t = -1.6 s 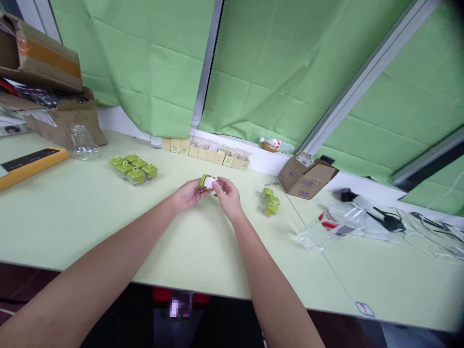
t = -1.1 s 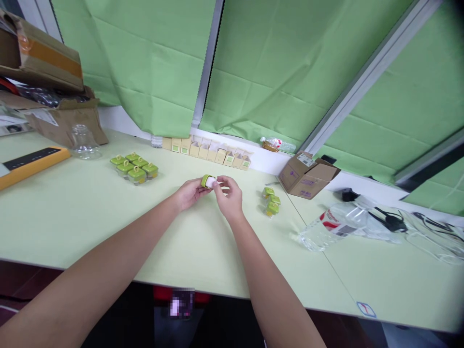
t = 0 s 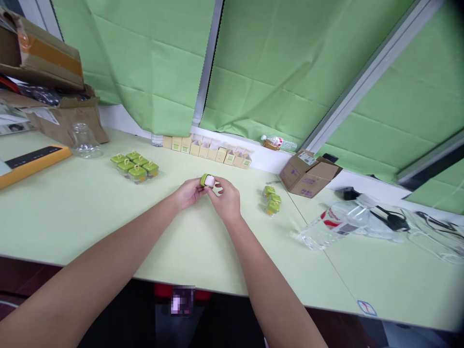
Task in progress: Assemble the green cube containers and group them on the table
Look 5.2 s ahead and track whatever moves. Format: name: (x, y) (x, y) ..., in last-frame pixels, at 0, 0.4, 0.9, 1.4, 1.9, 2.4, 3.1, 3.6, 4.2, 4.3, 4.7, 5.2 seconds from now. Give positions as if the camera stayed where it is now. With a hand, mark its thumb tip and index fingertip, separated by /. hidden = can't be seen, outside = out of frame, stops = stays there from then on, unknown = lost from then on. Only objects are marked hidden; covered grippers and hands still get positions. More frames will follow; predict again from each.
green square container lid: (204, 180) (206, 178) (207, 179) (210, 182) (213, 191) (217, 184) (212, 187) (210, 191) (211, 191) (210, 191) (187, 176) hidden
clear plastic cube cup: hidden hidden hidden hidden (203, 186) (204, 183) (212, 195) (212, 196) (213, 198) (211, 197) hidden hidden
left hand: (208, 182)/(212, 179) (209, 179)/(212, 178) (212, 179)/(215, 178) (212, 177)/(215, 180) (208, 173)/(208, 177) (205, 192)/(206, 179) (213, 199)/(214, 191) (215, 199)/(215, 193) (216, 192)/(216, 191) (216, 193)/(216, 190) (197, 178)/(192, 178) (171, 171)/(170, 171)

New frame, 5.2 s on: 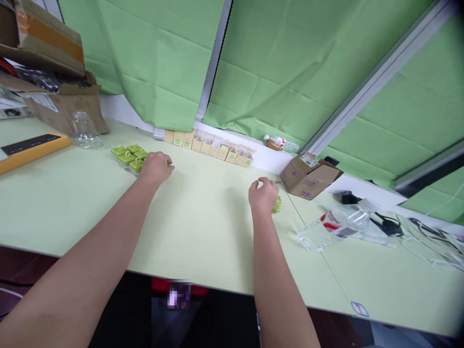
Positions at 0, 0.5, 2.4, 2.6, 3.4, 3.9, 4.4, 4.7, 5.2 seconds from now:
green square container lid: hidden hidden (232, 193) (232, 193) (216, 185) (234, 188) (232, 187) (234, 187) (234, 184)
clear plastic cube cup: hidden hidden (232, 200) (232, 200) (206, 187) (201, 181) (195, 176) stops
left hand: (173, 166)/(171, 166) (181, 173)/(183, 163) (189, 182)/(187, 176) (195, 186)/(193, 178) (216, 195)/(218, 186) (222, 187)/(221, 174) (271, 257)/(283, 235) unknown
right hand: (259, 183)/(258, 180) (263, 195)/(261, 190) (235, 190)/(231, 186) (236, 190)/(234, 186) (220, 180)/(219, 182) (236, 183)/(236, 183) (234, 184)/(233, 183) (235, 181)/(234, 183) (225, 184)/(229, 182)

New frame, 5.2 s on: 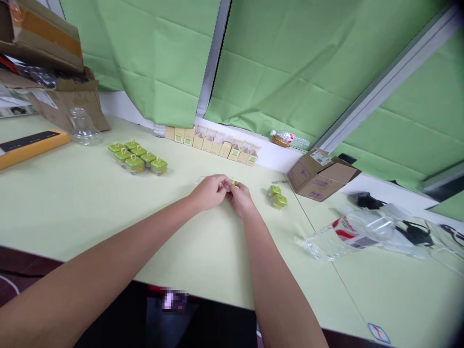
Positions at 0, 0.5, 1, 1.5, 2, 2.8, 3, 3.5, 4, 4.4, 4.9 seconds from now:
green square container lid: (232, 183) (214, 182) (212, 190) (212, 189) (212, 185) (213, 182) (215, 184) (216, 185) (211, 180) stops
small white insert: (224, 189) (218, 186) (215, 187) (215, 186) (217, 186) (220, 188) (220, 188) (220, 188) (220, 188) (220, 188) hidden
left hand: (224, 189)/(231, 187) (214, 190)/(218, 172) (215, 194)/(224, 187) (214, 191)/(226, 183) (215, 193)/(222, 182) (218, 190)/(220, 179) (216, 190)/(226, 178) (218, 189)/(228, 176) (215, 186)/(219, 175) stops
right hand: (224, 182)/(229, 181) (217, 182)/(217, 183) (212, 186)/(213, 186) (212, 184)/(213, 185) (219, 183)/(218, 185) (223, 183)/(221, 180) (217, 182)/(216, 182) (220, 182)/(219, 183) (234, 178)/(235, 177) (229, 176)/(232, 176) (218, 184)/(218, 182)

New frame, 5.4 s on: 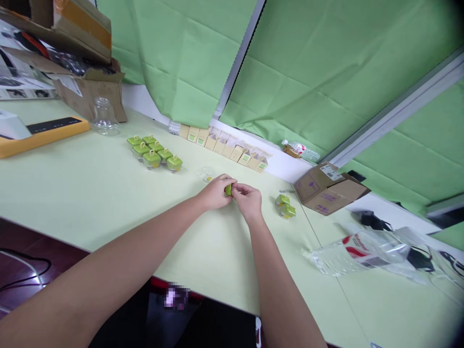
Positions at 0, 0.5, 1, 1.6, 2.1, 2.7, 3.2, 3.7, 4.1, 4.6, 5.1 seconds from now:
green square container lid: (228, 190) (228, 191) (229, 190) (229, 188) (228, 190) (227, 187) (228, 189) (240, 181) (238, 182) (238, 180) (232, 178)
left hand: (229, 195)/(241, 186) (228, 195)/(241, 185) (229, 195)/(242, 184) (231, 194)/(242, 182) (228, 194)/(242, 184) (228, 193)/(239, 182) (228, 193)/(243, 183) (236, 187)/(241, 174) (236, 181)/(235, 184) (237, 178)/(239, 181) (230, 176)/(230, 178)
right hand: (233, 190)/(231, 186) (233, 190)/(231, 188) (233, 189)/(230, 187) (236, 189)/(232, 187) (234, 191)/(229, 192) (232, 187)/(229, 184) (233, 187)/(233, 187) (238, 182)/(239, 183) (237, 182)/(239, 181) (238, 179)/(238, 179) (233, 194)/(234, 188)

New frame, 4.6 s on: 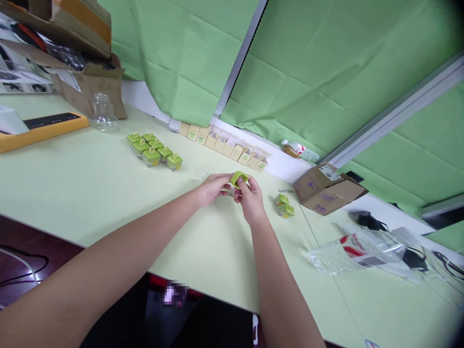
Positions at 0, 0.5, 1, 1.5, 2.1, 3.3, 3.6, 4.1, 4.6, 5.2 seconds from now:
green square container lid: (239, 179) (232, 177) (231, 178) (230, 176) (229, 177) (230, 175) (230, 175) (227, 176) (228, 176) (231, 178)
small white insert: hidden (236, 190) (237, 185) (235, 183) (235, 180) (236, 178) (236, 178) (233, 179) (234, 178) (237, 180)
left hand: (237, 177)/(239, 180) (230, 175)/(230, 177) (230, 174)/(230, 178) (229, 170)/(229, 173) (230, 172)/(229, 174) (230, 170)/(232, 171) (231, 172)/(232, 173) (228, 174)/(229, 174) (228, 174)/(230, 173) (232, 172)/(232, 176)
right hand: (239, 178)/(238, 178) (233, 193)/(234, 187) (242, 182)/(239, 178) (239, 180)/(238, 179) (237, 180)/(240, 178) (237, 179)/(240, 175) (235, 181)/(238, 175) (229, 185)/(233, 174) (229, 184)/(233, 173) (238, 178)/(240, 173)

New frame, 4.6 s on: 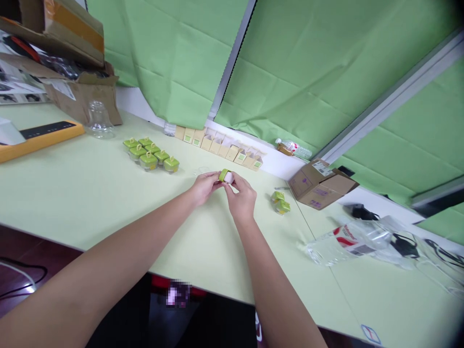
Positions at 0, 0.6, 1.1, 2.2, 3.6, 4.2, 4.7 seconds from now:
green square container lid: (224, 176) (227, 178) (231, 182) (223, 188) (221, 191) (156, 168) (157, 168)
clear plastic cube cup: (204, 171) hidden hidden (219, 192) (221, 198) (156, 176) (157, 176)
small white insert: (229, 178) (233, 180) (232, 188) hidden hidden hidden hidden
green-lidded cube container: (282, 207) (282, 207) (282, 207) (282, 207) (282, 207) (282, 207) (265, 203)
left hand: (223, 174)/(225, 173) (228, 173)/(228, 176) (216, 165)/(215, 158) (227, 200)/(224, 191) (225, 198)/(223, 196) (165, 173)/(158, 169) (196, 171)/(192, 160)
right hand: (225, 184)/(228, 173) (233, 178)/(235, 173) (236, 183)/(236, 179) (226, 184)/(225, 184) (238, 183)/(236, 184) (256, 188)/(253, 186) (279, 194)/(288, 190)

